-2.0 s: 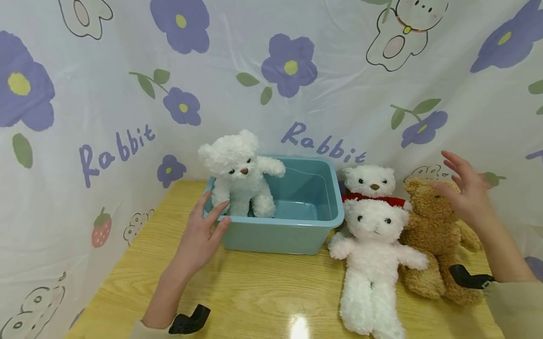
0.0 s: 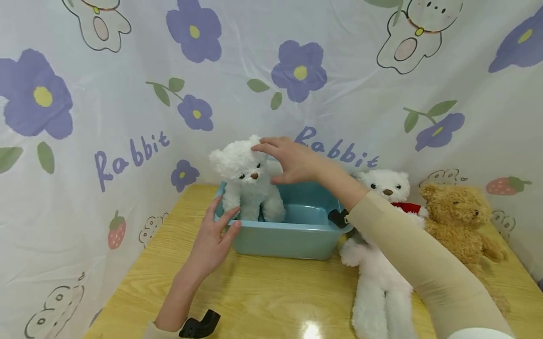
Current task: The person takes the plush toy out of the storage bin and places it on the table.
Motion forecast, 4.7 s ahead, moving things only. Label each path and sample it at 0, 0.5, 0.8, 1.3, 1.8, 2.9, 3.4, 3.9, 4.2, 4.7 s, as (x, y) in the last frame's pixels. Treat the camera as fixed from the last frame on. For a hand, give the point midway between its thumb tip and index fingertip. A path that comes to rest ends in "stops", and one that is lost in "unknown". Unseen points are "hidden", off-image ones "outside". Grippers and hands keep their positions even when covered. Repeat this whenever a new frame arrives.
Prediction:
white plush teddy bear: (250, 185) (251, 186) (251, 186) (252, 186) (258, 186) (289, 176) (308, 162) (327, 152) (339, 144) (373, 142)
right hand: (255, 164) (237, 162) (231, 169) (232, 168) (235, 171) (270, 149) (297, 131) (320, 117) (339, 105) (377, 96)

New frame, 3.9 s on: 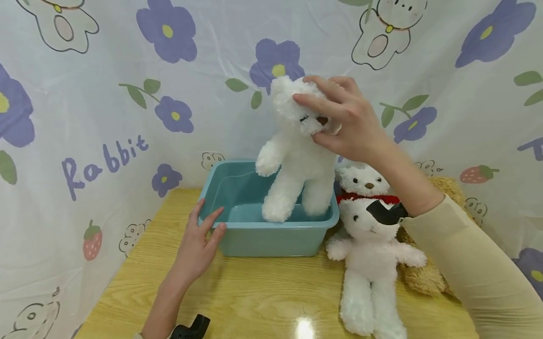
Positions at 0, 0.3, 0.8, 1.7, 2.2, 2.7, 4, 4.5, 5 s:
white plush teddy bear: (305, 149) (315, 140) (348, 137) (454, 188) (497, 219) (516, 251) (475, 279) (462, 283) (461, 282)
right hand: (297, 114) (315, 101) (350, 92) (462, 128) (502, 158) (518, 196) (458, 225) (442, 231) (442, 229)

